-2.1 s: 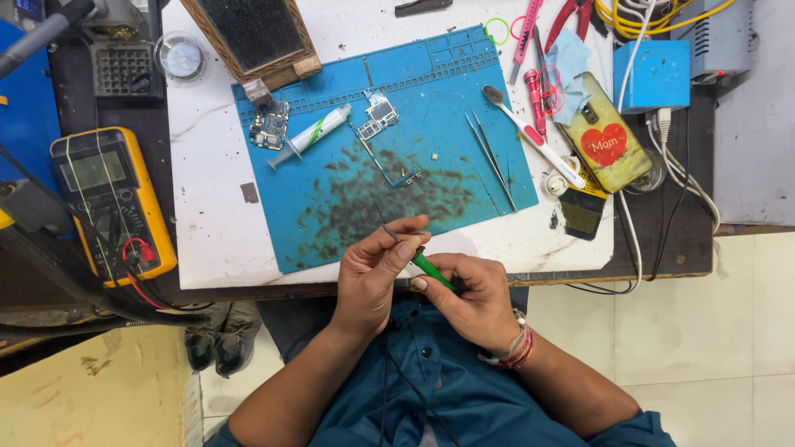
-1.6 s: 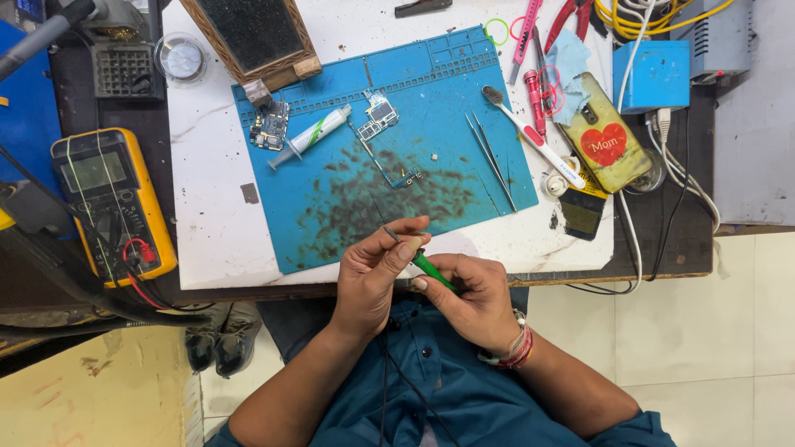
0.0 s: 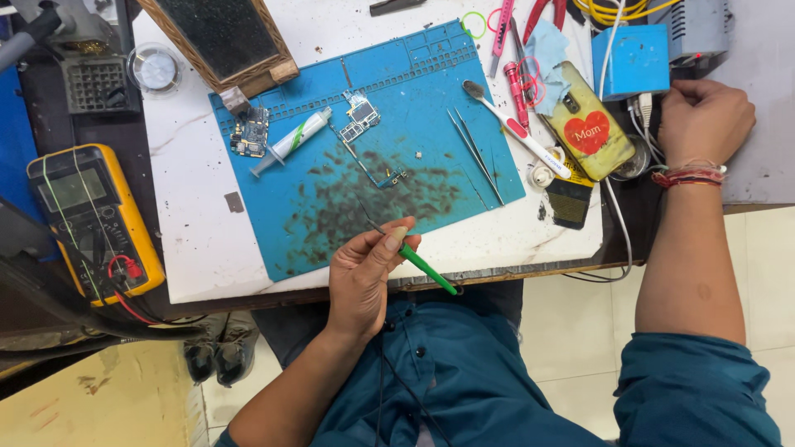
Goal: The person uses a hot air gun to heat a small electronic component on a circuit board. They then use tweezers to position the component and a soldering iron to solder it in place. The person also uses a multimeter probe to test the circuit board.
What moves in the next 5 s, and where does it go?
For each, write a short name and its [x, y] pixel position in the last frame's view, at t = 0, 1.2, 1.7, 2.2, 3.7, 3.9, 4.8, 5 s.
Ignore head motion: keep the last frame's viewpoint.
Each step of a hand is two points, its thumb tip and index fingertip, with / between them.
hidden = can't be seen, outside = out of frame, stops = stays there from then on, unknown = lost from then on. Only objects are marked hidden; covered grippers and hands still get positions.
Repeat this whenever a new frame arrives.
right hand: [679, 100]/[683, 84] [697, 73]/[710, 72] [686, 85]/[693, 90] [679, 98]/[679, 94] [675, 101]/[685, 93] [672, 97]/[685, 92] [424, 269]/[412, 266] [425, 272]/[415, 267]

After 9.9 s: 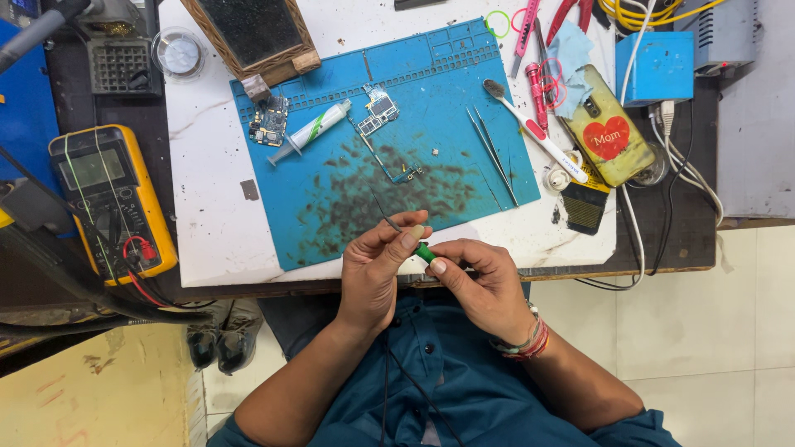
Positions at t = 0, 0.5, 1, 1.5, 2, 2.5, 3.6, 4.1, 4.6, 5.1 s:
green-handled soldering iron: [424, 252] [425, 253] [426, 251] [430, 238] [440, 237] [481, 215] [458, 210] stops
left hand: [411, 238]/[416, 236] [412, 238]/[417, 238] [413, 243]/[422, 223] [431, 249]/[440, 234] [419, 220]/[431, 214] [408, 211]/[402, 191] [405, 205]/[402, 178] stops
right hand: [438, 265]/[428, 255] [438, 266]/[428, 255] [439, 264]/[429, 254] [443, 261]/[443, 241] [437, 278]/[431, 256] [468, 206]/[473, 195] [439, 202]/[444, 188] stops

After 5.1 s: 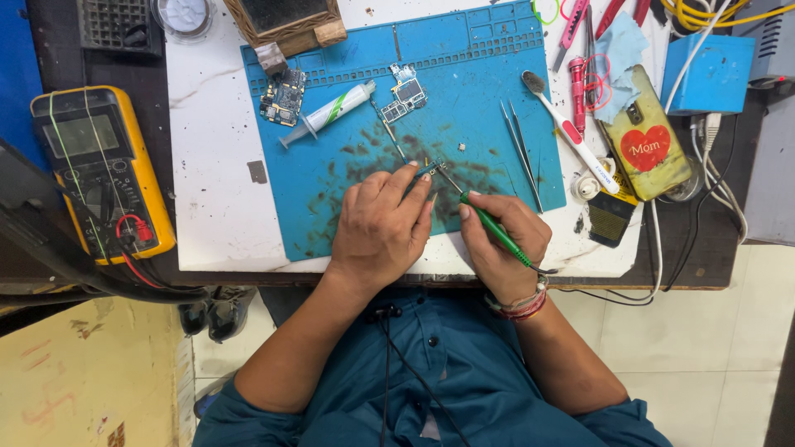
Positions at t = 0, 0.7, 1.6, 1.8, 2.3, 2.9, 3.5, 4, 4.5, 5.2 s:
green-handled soldering iron: [487, 220] [545, 219] [618, 156] [620, 185] [606, 204] [577, 169] [506, 218] [490, 224] stops
left hand: [430, 206]/[429, 175] [429, 207]/[427, 177] [537, 302]/[537, 241] [570, 317]/[557, 253] [568, 394]/[608, 333] [560, 329]/[559, 291] [427, 192]/[424, 159] [424, 208]/[424, 187] stops
right hand: [466, 207]/[472, 194] [540, 212]/[535, 195] [667, 175]/[622, 138] [665, 215]/[616, 172] [672, 200]/[647, 216] [628, 176]/[588, 142] [483, 204]/[491, 193] [467, 212]/[480, 203] [462, 210]/[474, 203] [462, 211]/[473, 204]

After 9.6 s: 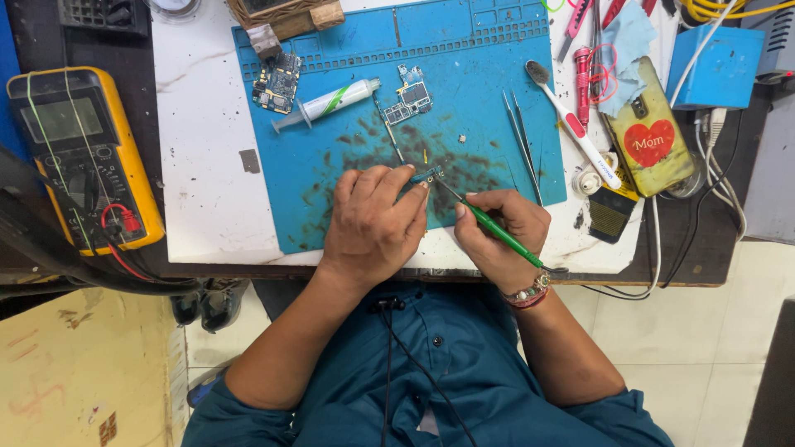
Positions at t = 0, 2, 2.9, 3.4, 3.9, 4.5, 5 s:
green-handled soldering iron: [486, 221] [486, 222] [486, 221] [485, 221] [487, 222] [484, 223] [542, 221]
right hand: [460, 205]/[472, 198] [460, 206]/[473, 199] [461, 205]/[473, 198] [461, 205]/[473, 198] [461, 205]/[474, 198] [463, 202]/[475, 196] [514, 200]/[527, 193]

